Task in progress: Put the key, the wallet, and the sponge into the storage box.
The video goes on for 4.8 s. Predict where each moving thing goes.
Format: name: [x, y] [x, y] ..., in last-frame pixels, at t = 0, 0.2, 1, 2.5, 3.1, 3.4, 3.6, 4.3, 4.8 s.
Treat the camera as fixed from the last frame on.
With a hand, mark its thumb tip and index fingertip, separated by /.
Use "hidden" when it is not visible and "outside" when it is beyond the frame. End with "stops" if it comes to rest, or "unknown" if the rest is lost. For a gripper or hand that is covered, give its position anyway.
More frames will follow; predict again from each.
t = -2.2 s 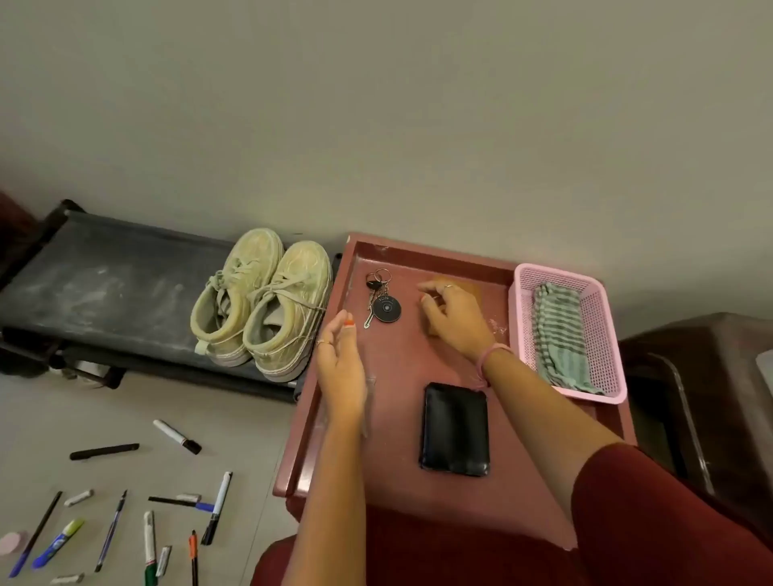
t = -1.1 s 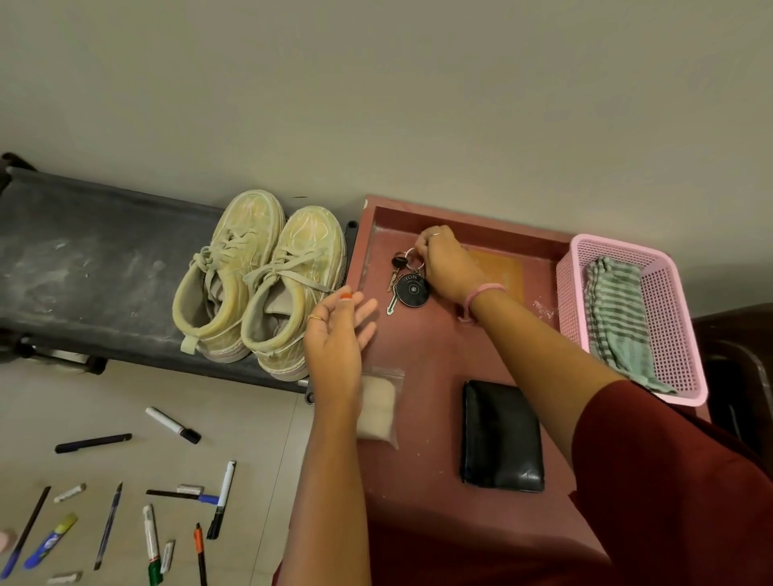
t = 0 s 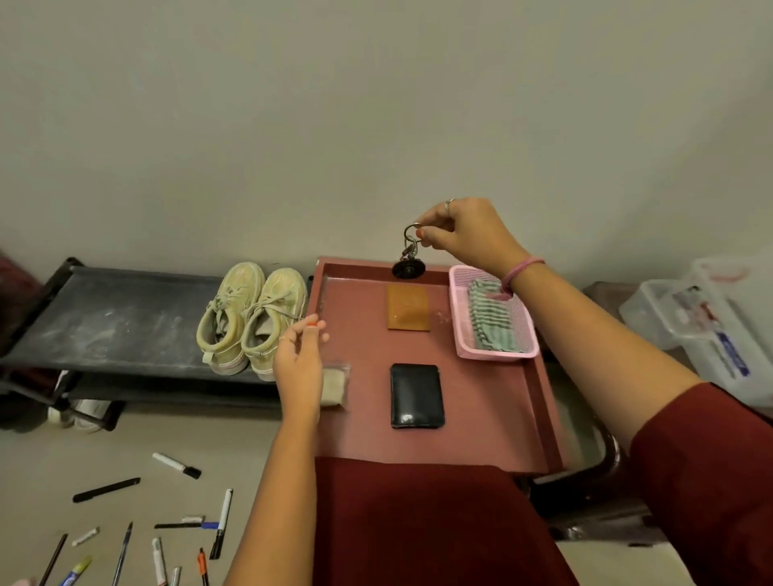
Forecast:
key on ring with round black fob: [409, 256] [456, 253] [715, 310] hidden hidden hidden [643, 320] stops
left hand: [313, 328]/[319, 316] [366, 310]/[368, 295] [690, 342]/[694, 335] [671, 328]/[660, 305] [616, 309]/[605, 291] [513, 307]/[507, 291] [443, 315]/[438, 299] [394, 371]/[376, 362] [403, 376]/[378, 381]
right hand: [422, 231]/[419, 226] [471, 214]/[465, 209] [763, 245]/[703, 260] [668, 296]/[660, 300] [687, 279]/[679, 282] [590, 292]/[584, 294] [527, 311]/[520, 314] [415, 320]/[425, 322] [400, 317]/[421, 317]

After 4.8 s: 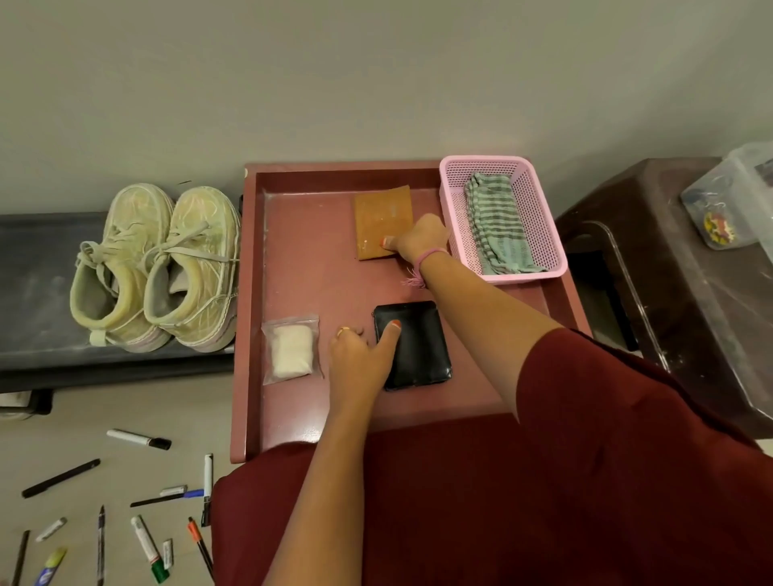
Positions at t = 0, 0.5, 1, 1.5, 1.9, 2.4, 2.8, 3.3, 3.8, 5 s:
tan brown wallet: [384, 221] [444, 251] [544, 297] [633, 340] outside outside hidden hidden hidden hidden
black leather wallet: [413, 344] [416, 343] [429, 349] [547, 350] [669, 331] outside outside outside outside outside
left hand: [393, 322]/[360, 329] [431, 344]/[378, 344] [426, 341]/[407, 336] [503, 318]/[509, 313] [637, 293]/[590, 266] outside outside outside outside [297, 387]/[263, 378]
right hand: [379, 240]/[408, 236] [467, 269]/[468, 260] [576, 320]/[570, 297] [654, 367]/[644, 332] outside/[728, 325] outside outside outside outside [385, 329]/[381, 317]

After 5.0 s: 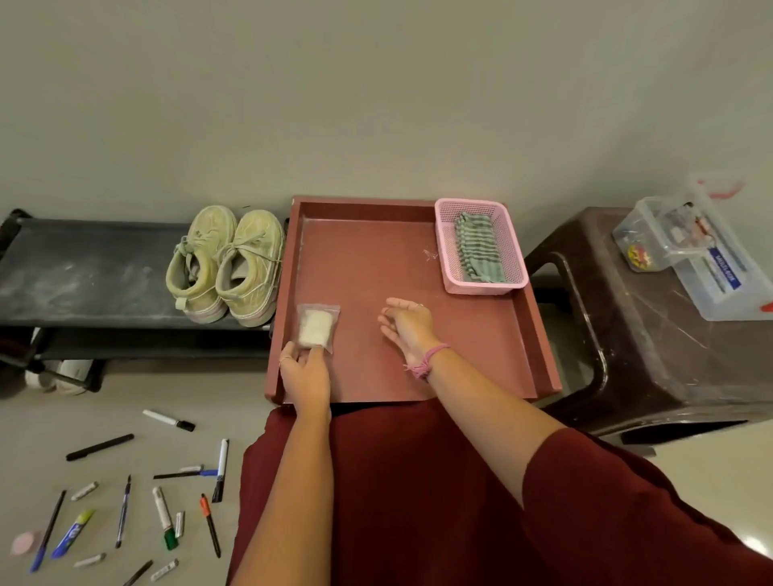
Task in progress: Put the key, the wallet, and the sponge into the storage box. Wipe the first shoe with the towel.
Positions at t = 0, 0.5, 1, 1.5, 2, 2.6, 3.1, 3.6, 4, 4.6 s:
white sponge in clear bag: [316, 327] [315, 326] [343, 313] [450, 307] [640, 285] outside [758, 285] [750, 293] stops
left hand: [317, 349]/[292, 344] [313, 343]/[310, 345] [334, 329]/[327, 327] [441, 336]/[419, 302] [616, 323]/[594, 268] [756, 323]/[770, 268] [741, 326]/[755, 277] [738, 331]/[756, 277] [722, 316]/[722, 267] [487, 306]/[475, 271]
right hand: [386, 314]/[383, 303] [325, 315]/[329, 314] [363, 311]/[365, 305] [485, 304]/[487, 294] [666, 301]/[659, 264] outside outside outside outside [575, 270]/[567, 264]

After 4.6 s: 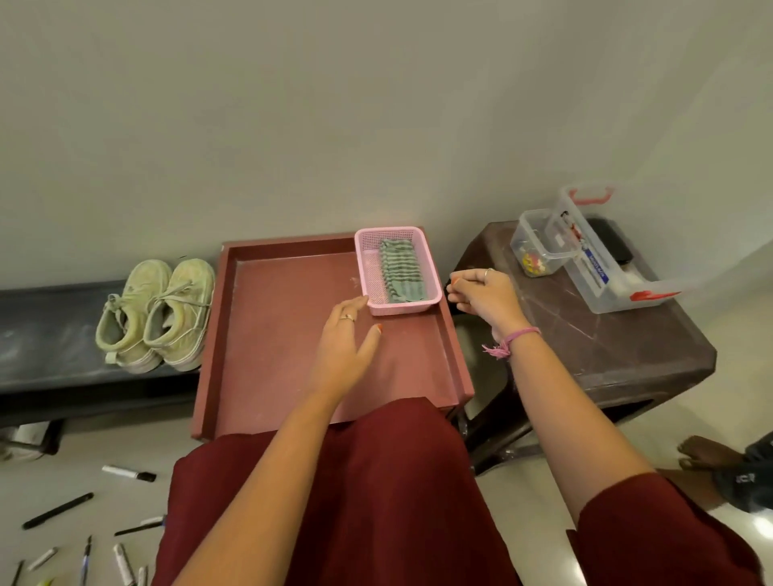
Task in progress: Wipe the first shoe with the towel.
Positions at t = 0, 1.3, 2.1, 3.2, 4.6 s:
green striped towel: [401, 269] [405, 264] [336, 344] [308, 349] [372, 377]
pale yellow sneaker: [180, 314] [180, 314] [180, 314] [180, 314] [287, 342]
left hand: [376, 327]/[366, 296] [281, 334]/[282, 330] [322, 352]/[315, 345] [146, 352]/[157, 331] [237, 322]/[252, 318]
right hand: [458, 284]/[450, 279] [408, 266]/[409, 265] [344, 344]/[335, 325] [313, 351]/[324, 309] [376, 393]/[391, 326]

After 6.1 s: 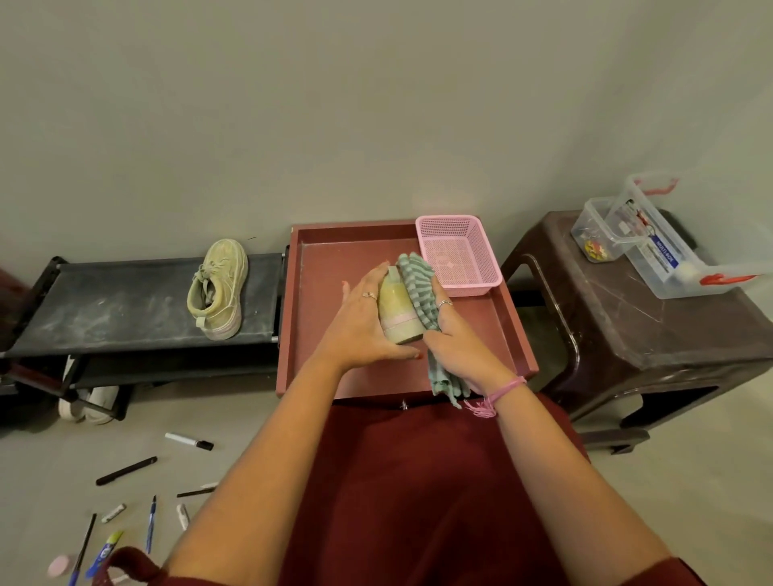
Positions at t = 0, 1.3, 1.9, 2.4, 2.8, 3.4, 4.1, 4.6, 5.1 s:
green striped towel: [424, 302] [406, 286] [413, 300] [400, 296] [401, 283] [400, 291] [359, 296] [362, 300] [380, 308]
pale yellow sneaker: [399, 307] [392, 307] [400, 314] [390, 311] [392, 306] [387, 312] [353, 314] [355, 315] [367, 324]
left hand: [421, 353]/[388, 266] [423, 337]/[395, 272] [436, 337]/[415, 275] [420, 325]/[408, 278] [420, 339]/[395, 277] [413, 348]/[384, 283] [384, 349]/[356, 291] [382, 350]/[351, 288] [390, 361]/[365, 293]
right hand: [427, 340]/[428, 276] [431, 343]/[410, 283] [439, 367]/[413, 305] [422, 350]/[390, 297] [420, 338]/[407, 276] [423, 356]/[398, 293] [403, 352]/[363, 292] [403, 358]/[366, 297] [408, 368]/[389, 302]

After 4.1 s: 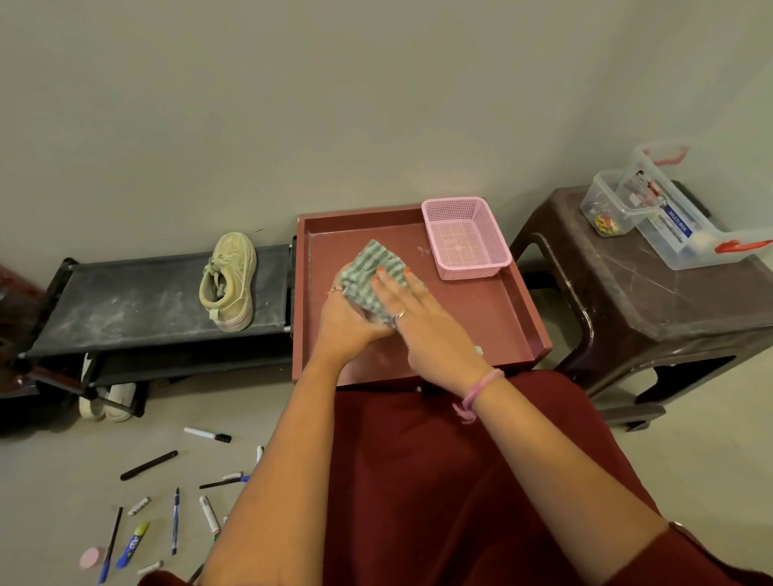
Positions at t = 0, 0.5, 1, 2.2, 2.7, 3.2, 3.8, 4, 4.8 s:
green striped towel: [372, 278] [375, 281] [393, 289] [352, 301] [355, 305] [368, 303] [357, 319] [382, 302] [392, 287]
pale yellow sneaker: [366, 297] [367, 298] [381, 306] [372, 319] [383, 310] [375, 325] [384, 310] [379, 326] [372, 322]
left hand: [399, 330]/[368, 275] [397, 331]/[363, 271] [406, 341]/[378, 275] [382, 354]/[356, 287] [392, 348]/[344, 301] [400, 361]/[350, 319] stops
right hand: [418, 332]/[376, 274] [418, 338]/[380, 278] [424, 347]/[402, 282] [389, 354]/[349, 299] [388, 355]/[355, 302] [409, 347]/[372, 298] [397, 364]/[360, 314] [425, 347]/[387, 298] [418, 334]/[398, 287]

